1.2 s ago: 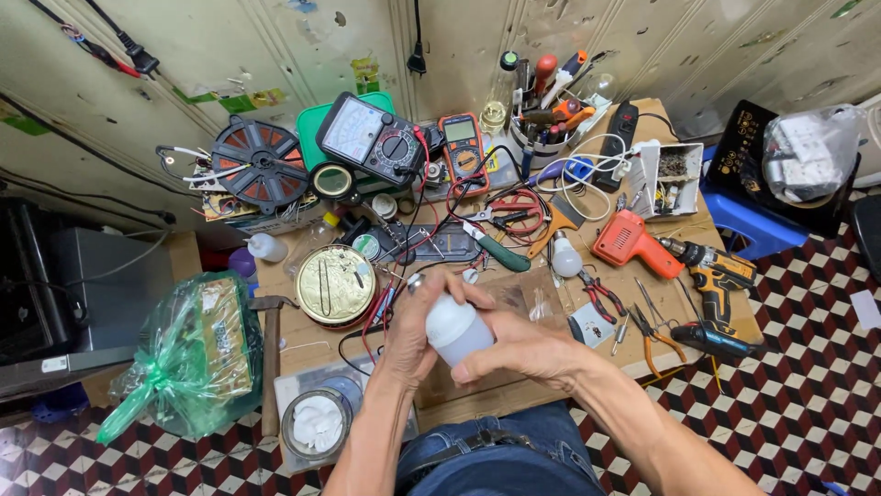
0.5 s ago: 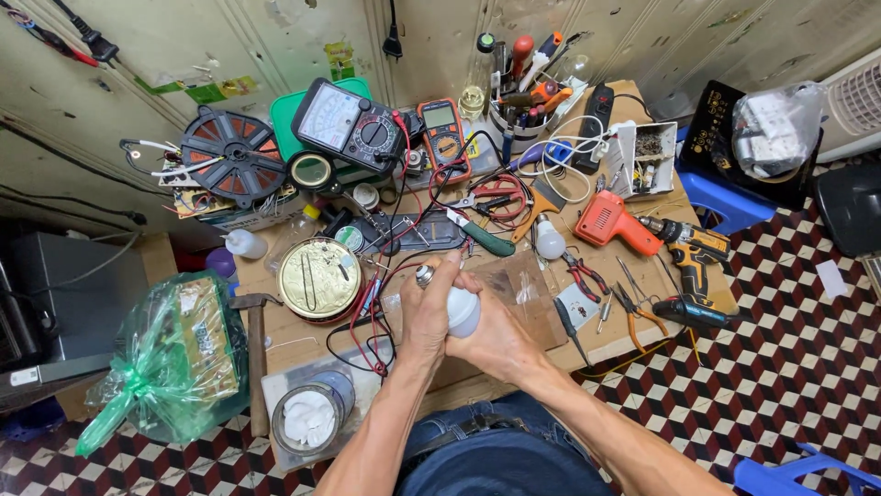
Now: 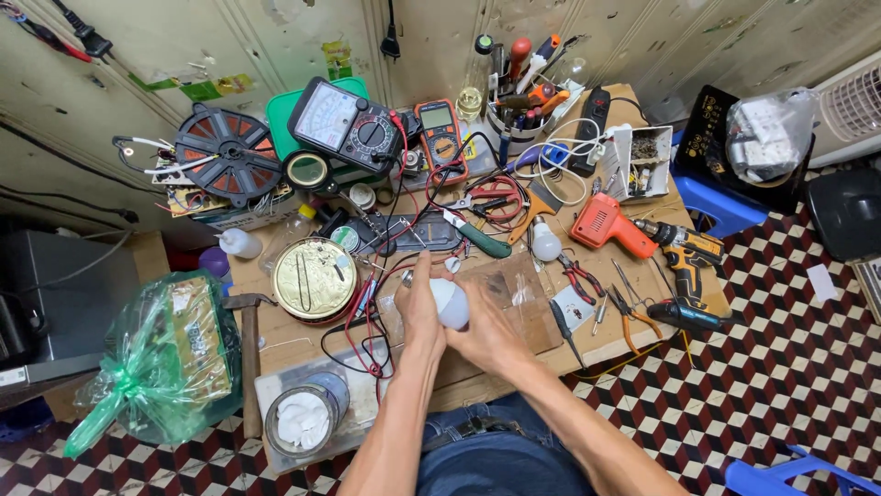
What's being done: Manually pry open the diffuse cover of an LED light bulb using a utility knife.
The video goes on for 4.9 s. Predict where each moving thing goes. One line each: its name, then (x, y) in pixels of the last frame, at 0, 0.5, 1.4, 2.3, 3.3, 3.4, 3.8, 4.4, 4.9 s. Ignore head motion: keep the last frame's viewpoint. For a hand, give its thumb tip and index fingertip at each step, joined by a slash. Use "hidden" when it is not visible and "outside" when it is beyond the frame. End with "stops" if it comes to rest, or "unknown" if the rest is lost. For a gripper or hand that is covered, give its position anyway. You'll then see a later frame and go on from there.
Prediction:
white LED bulb body with circuit board: (439, 293) (451, 305) (456, 300) (414, 281) (449, 291) (450, 294) (463, 297) (468, 299) (470, 309)
frosted bulb diffuser cover: (456, 313) (465, 324) (470, 316) (498, 293) stops
left hand: (420, 255)/(439, 276) (451, 266)/(460, 290) (454, 256)/(465, 287) (383, 255)/(413, 253) (412, 274)/(443, 265) (410, 285)/(433, 270) (436, 305)/(455, 278) (443, 313)/(458, 273) (446, 326)/(459, 291)
right hand: (445, 330)/(459, 282) (442, 348)/(442, 295) (455, 342)/(457, 329) (498, 316)/(508, 274) (448, 329)/(462, 265) (453, 331)/(464, 267) (470, 333)/(483, 268) (479, 336)/(494, 271) (469, 342)/(486, 275)

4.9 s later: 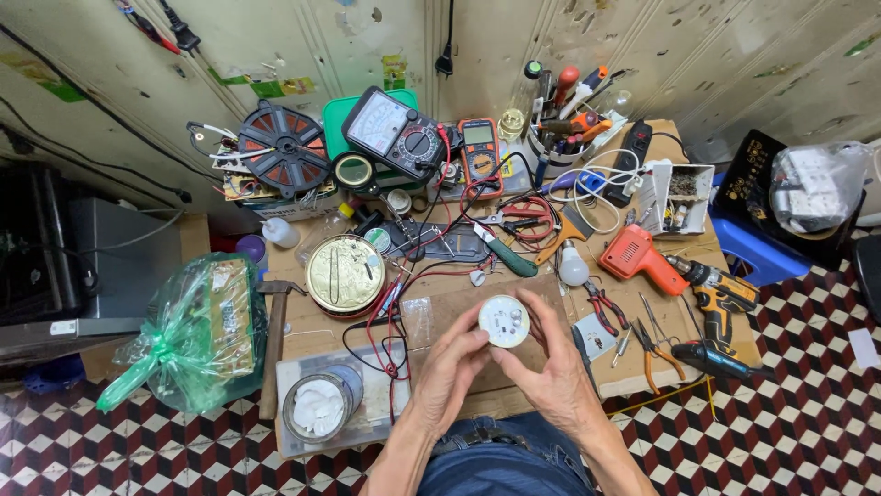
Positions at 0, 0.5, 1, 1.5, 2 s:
white LED bulb body with circuit board: (502, 321) (491, 337) (593, 313) (500, 328) (488, 327)
open metal can with white contents: (322, 405) (322, 405) (413, 365) (482, 328) (481, 331)
left hand: (479, 333)/(493, 302) (366, 394)/(294, 368) (439, 394)/(383, 322) (495, 371)/(449, 302) (473, 351)/(465, 315)
right hand: (498, 353)/(523, 290) (479, 359)/(495, 308) (578, 323)/(599, 303) (499, 347)/(513, 301) (487, 348)/(491, 305)

